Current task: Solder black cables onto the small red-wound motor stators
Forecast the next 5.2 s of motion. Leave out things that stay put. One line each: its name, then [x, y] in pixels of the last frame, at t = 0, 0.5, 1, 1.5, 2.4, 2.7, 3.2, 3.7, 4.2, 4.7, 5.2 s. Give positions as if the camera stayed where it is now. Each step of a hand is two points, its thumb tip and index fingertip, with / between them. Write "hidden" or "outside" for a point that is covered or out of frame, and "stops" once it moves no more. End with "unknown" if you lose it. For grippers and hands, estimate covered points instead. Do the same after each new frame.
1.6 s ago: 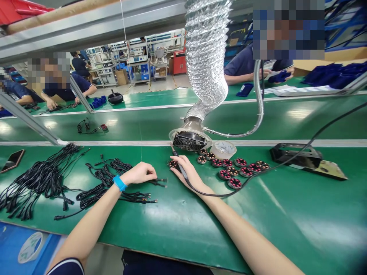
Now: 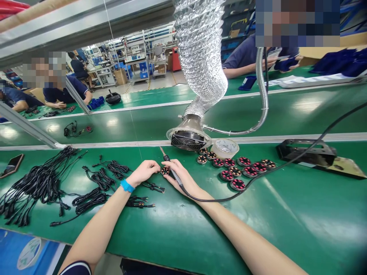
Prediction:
thin silver solder wire: [139, 149] [139, 149] [139, 150] [140, 147] [141, 147] [143, 147] [141, 146] [141, 146] [142, 146] [146, 142] [145, 141]
left hand: [161, 169]/[160, 173] [162, 172]/[161, 172] [163, 174]/[160, 173] [160, 170]/[158, 172] [157, 168]/[157, 169] [158, 170]/[159, 171] [160, 172]/[163, 167] [162, 173]/[162, 167] [162, 169]/[161, 168] [169, 176]/[163, 179] [167, 177]/[163, 180]
right hand: [166, 175]/[162, 164] [166, 175]/[162, 164] [167, 175]/[162, 165] [167, 175]/[162, 165] [163, 176]/[160, 164] [163, 168]/[163, 158] [160, 168]/[162, 158] [160, 169]/[162, 158] [163, 167]/[165, 157] [163, 171]/[161, 158] [162, 172]/[157, 161]

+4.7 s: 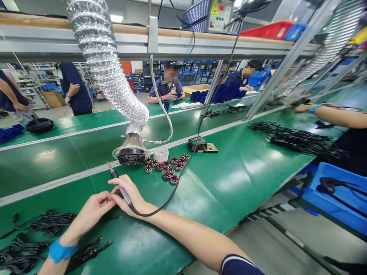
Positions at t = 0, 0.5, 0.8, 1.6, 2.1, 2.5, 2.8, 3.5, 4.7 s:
grey soldering iron: [122, 190] [119, 194] [122, 193] [132, 186] [134, 191] [135, 190] [134, 190] [134, 189] [127, 189]
thin silver solder wire: [88, 171] [87, 171] [93, 168] [80, 181] stops
left hand: [119, 199]/[116, 205] [118, 200]/[116, 206] [117, 198]/[113, 205] [107, 198]/[106, 202] stops
right hand: [113, 196]/[109, 183] [113, 198]/[105, 188] [115, 195]/[107, 187] [123, 183]/[119, 184] [121, 189]/[118, 195] [122, 188]/[119, 194] [120, 189]/[118, 195] [120, 188]/[118, 194] [116, 187]/[113, 187]

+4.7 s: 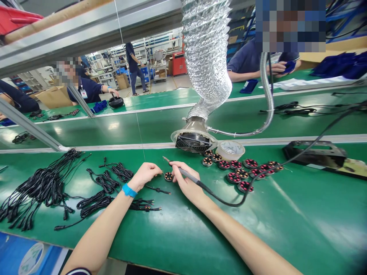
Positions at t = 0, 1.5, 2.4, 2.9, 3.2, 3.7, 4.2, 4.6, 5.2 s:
grey soldering iron: [185, 173] [193, 174] [193, 178] [194, 178] [194, 178] [195, 178] [176, 173] [172, 174] [172, 176]
thin silver solder wire: [143, 151] [144, 152] [145, 152] [145, 153] [145, 153] [145, 153] [141, 147] [146, 142] [146, 143]
left hand: [162, 172]/[161, 175] [161, 174]/[160, 176] [162, 176]/[162, 178] [162, 175]/[162, 178] [162, 176]/[162, 178] [162, 176]/[162, 178] [164, 174]/[162, 177] [169, 174]/[162, 177] [170, 177]/[164, 180]
right hand: [175, 167]/[170, 165] [181, 169]/[177, 170] [180, 173]/[176, 177] [181, 173]/[177, 176] [180, 173]/[176, 177] [182, 173]/[178, 177] [170, 172]/[165, 164] [168, 175]/[161, 165] [168, 178]/[162, 166]

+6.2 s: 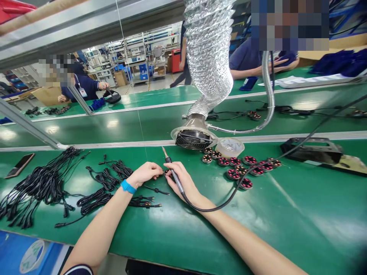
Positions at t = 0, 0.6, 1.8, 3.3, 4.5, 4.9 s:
grey soldering iron: [175, 175] [178, 173] [195, 181] [176, 174] [179, 173] [179, 173]
right hand: [170, 176]/[164, 166] [170, 176]/[168, 164] [181, 172]/[176, 178] [169, 179]/[166, 162] [172, 175]/[168, 162] [172, 176]/[169, 162]

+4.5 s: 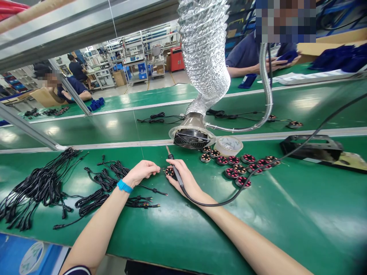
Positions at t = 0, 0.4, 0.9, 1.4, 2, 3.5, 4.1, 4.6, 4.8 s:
grey soldering iron: [177, 173] [177, 173] [176, 173] [175, 171] [172, 172] [247, 190] [238, 191] [168, 176] [166, 176]
red-wound motor stator: [170, 172] [170, 172] [170, 172] [170, 170] hidden [156, 151] stops
red-wound motor stator: [243, 182] [243, 182] [243, 182] [243, 182] [243, 182] [240, 182] [230, 186] [167, 175] [161, 174]
coiled black cable: [120, 170] [120, 170] [118, 172] [120, 171] [121, 170] [113, 171] [109, 170] [114, 167] [114, 167]
thin silver solder wire: [142, 149] [142, 149] [142, 147] [143, 149] [144, 147] [130, 145] [118, 148] [137, 154] [137, 155]
left hand: [162, 169]/[158, 173] [162, 170]/[159, 173] [164, 171]/[163, 171] [164, 171]/[161, 174] [167, 171]/[163, 175] [142, 165]/[142, 166] [129, 169]/[129, 169] [150, 168]/[150, 175] [151, 169]/[150, 178]
right hand: [170, 175]/[166, 161] [170, 176]/[166, 162] [168, 175]/[165, 163] [168, 174]/[164, 162] [170, 173]/[162, 163] [228, 183]/[231, 171] [222, 188]/[224, 176] [163, 180]/[158, 170] [162, 182]/[154, 168]

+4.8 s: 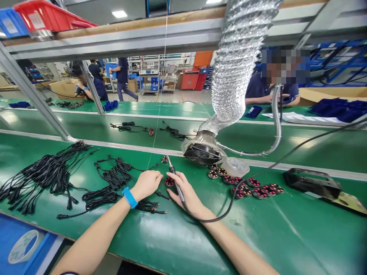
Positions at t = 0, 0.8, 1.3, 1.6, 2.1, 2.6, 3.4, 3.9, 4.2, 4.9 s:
grey soldering iron: [177, 184] [180, 184] [179, 185] [179, 185] [180, 185] [181, 185] [183, 182] [186, 181] [186, 182] [182, 185]
thin silver solder wire: [150, 159] [153, 160] [151, 160] [152, 160] [151, 160] [152, 156] [156, 157] [159, 158] [158, 159] [161, 162]
left hand: [162, 176]/[159, 184] [170, 182]/[167, 187] [168, 186]/[166, 189] [170, 185]/[167, 188] [170, 187]/[166, 188] [168, 178]/[165, 185] [170, 183]/[167, 183] [171, 181]/[169, 183] [169, 183]/[169, 186] [172, 188]/[170, 190]
right hand: [171, 189]/[167, 174] [173, 188]/[170, 174] [172, 188]/[170, 174] [171, 188]/[170, 174] [171, 188]/[171, 174] [173, 187]/[172, 174] [174, 183]/[174, 171] [174, 180]/[176, 171] [172, 182]/[176, 171] [175, 183]/[172, 175]

